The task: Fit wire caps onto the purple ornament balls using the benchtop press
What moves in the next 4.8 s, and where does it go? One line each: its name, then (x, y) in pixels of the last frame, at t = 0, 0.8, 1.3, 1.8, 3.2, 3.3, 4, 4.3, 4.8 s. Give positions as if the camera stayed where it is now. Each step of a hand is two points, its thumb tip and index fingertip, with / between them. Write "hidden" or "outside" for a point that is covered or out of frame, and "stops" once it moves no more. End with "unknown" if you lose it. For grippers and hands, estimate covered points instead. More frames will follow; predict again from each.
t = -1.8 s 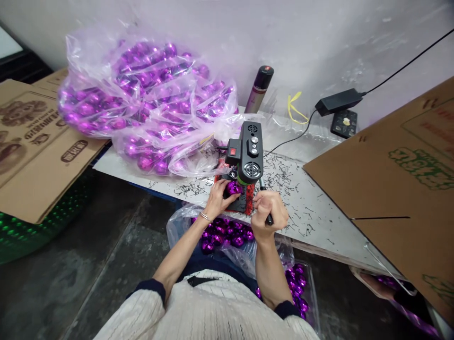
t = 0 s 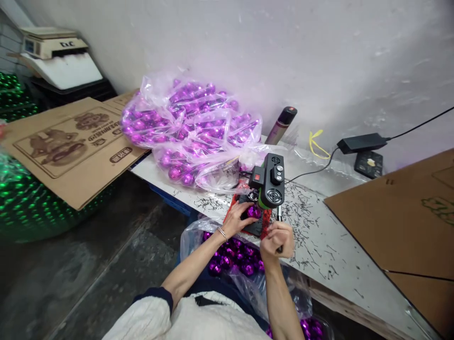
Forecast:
black press lever handle: (279, 240) (285, 238) (283, 239) (294, 235) (278, 240) (277, 240) (274, 239) (290, 238) (282, 240)
purple ornament ball: hidden hidden hidden (238, 203) (252, 211) (252, 211) (253, 209) (252, 210) hidden
left hand: (257, 219)/(255, 204) (235, 183)/(239, 181) (248, 173)/(246, 165) (238, 203)/(235, 197) (256, 219)/(250, 202) (256, 219)/(250, 202) (255, 218)/(250, 202) (256, 218)/(250, 201) (239, 248)/(240, 237)
right hand: (282, 231)/(269, 236) (282, 225)/(271, 236) (281, 225)/(271, 235) (289, 218)/(277, 230) (277, 233)/(265, 235) (277, 234)/(265, 236) (271, 235)/(261, 235) (286, 223)/(273, 229) (278, 227)/(268, 234)

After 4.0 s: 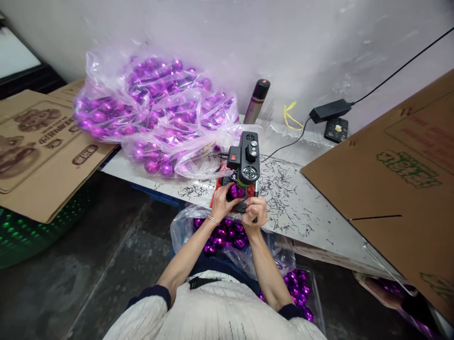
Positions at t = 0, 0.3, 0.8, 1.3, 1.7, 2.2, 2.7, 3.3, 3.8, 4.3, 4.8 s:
black press lever handle: (255, 213) (268, 210) (261, 213) (261, 213) (261, 212) (265, 211) (270, 209) (258, 215) (257, 214) (269, 207) (263, 212)
purple ornament ball: hidden hidden hidden hidden (213, 170) (229, 191) (237, 191) (237, 193) (237, 191) (230, 212) hidden
left hand: (240, 198)/(234, 184) (241, 198)/(233, 183) (228, 228)/(228, 218) (199, 153)/(199, 150) (210, 165)/(212, 164) (235, 197)/(226, 184) (242, 198)/(235, 184) (241, 201)/(234, 185) (241, 199)/(234, 185) (236, 224)/(229, 203) (217, 163)/(221, 158)
right hand: (253, 210)/(245, 212) (263, 197)/(253, 204) (257, 202)/(250, 210) (257, 203)/(250, 211) (257, 202)/(250, 211) (262, 197)/(253, 207) (264, 194)/(256, 203) (256, 209)/(247, 212) (254, 210)/(246, 213) (264, 192)/(256, 204) (259, 200)/(251, 210)

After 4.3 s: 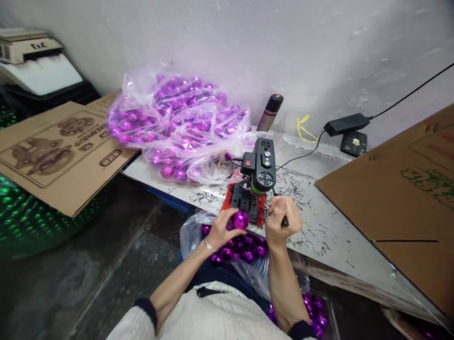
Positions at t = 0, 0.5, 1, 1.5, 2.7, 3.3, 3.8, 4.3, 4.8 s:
black press lever handle: (283, 217) (276, 222) (274, 222) (275, 223) (283, 219) (282, 221) (272, 224) stops
purple ornament ball: (228, 157) (228, 157) (229, 154) (227, 190) hidden (248, 199) stops
left hand: (246, 233)/(239, 211) (229, 170)/(233, 166) (235, 159)/(232, 153) (225, 189)/(224, 179) unknown
right hand: (279, 202)/(269, 213) (272, 209)/(264, 219) (270, 212)/(262, 219) (272, 210)/(263, 218) (277, 203)/(269, 213) (275, 205)/(267, 214) (269, 215)/(260, 220) (268, 220)/(259, 222) (274, 212)/(264, 220)

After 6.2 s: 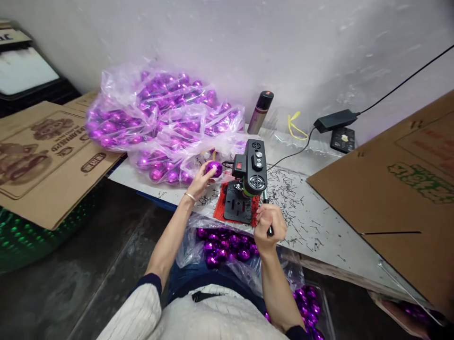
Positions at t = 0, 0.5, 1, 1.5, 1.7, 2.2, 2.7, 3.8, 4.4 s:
purple ornament ball: (214, 170) (225, 195) (232, 193) (239, 199) (240, 201) (241, 201) (241, 202) (241, 200) hidden
left hand: (216, 168)/(214, 161) (223, 193)/(222, 187) (237, 198)/(230, 187) (244, 207)/(237, 191) (245, 208)/(238, 193) (247, 209)/(241, 194) (246, 210)/(241, 195) (246, 207)/(239, 191) (227, 239)/(227, 228)
right hand: (265, 212)/(257, 222) (270, 206)/(262, 218) (270, 204)/(262, 216) (267, 207)/(260, 218) (267, 208)/(260, 218) (266, 211)/(259, 220) (262, 221)/(253, 224) (270, 209)/(258, 216) (267, 209)/(256, 218)

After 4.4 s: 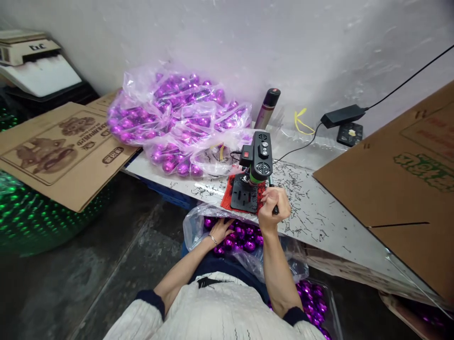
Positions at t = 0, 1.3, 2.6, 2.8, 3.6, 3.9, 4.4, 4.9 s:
purple ornament ball: hidden (225, 150) (246, 192) (248, 192) (248, 193) (248, 193) (248, 191) hidden
left hand: (233, 230)/(234, 221) (232, 148)/(230, 148) (249, 199)/(245, 182) (251, 199)/(245, 183) (251, 200)/(246, 185) (251, 199)/(245, 184) (252, 198)/(246, 183) (243, 225)/(239, 207)
right hand: (273, 192)/(262, 202) (267, 200)/(260, 207) (269, 195)/(262, 203) (270, 195)/(262, 203) (267, 205)/(258, 208) (267, 206)/(257, 208) (272, 198)/(262, 205) (271, 195)/(262, 204)

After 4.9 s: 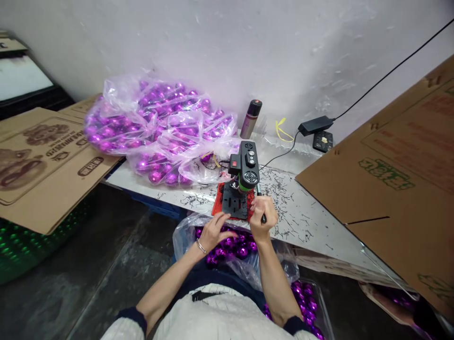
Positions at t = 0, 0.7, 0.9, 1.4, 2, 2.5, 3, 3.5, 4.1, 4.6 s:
purple ornament ball: (206, 159) (206, 154) (208, 163) (225, 196) (236, 199) (237, 198) (237, 199) (237, 198) (233, 222) hidden
left hand: (234, 233)/(230, 215) (212, 154)/(208, 150) (204, 152)/(208, 157) (229, 197)/(223, 190) (241, 208)/(236, 192) (242, 202)/(235, 187) (242, 204)/(236, 191) (242, 205)/(236, 191) (239, 233)/(233, 209) (207, 174)/(211, 169)
right hand: (259, 202)/(251, 212) (257, 205)/(249, 213) (257, 204)/(250, 214) (260, 199)/(254, 210) (260, 201)/(252, 210) (260, 202)/(253, 210) (256, 210)/(248, 215) (256, 214)/(248, 217) (263, 198)/(255, 209) (260, 204)/(252, 214)

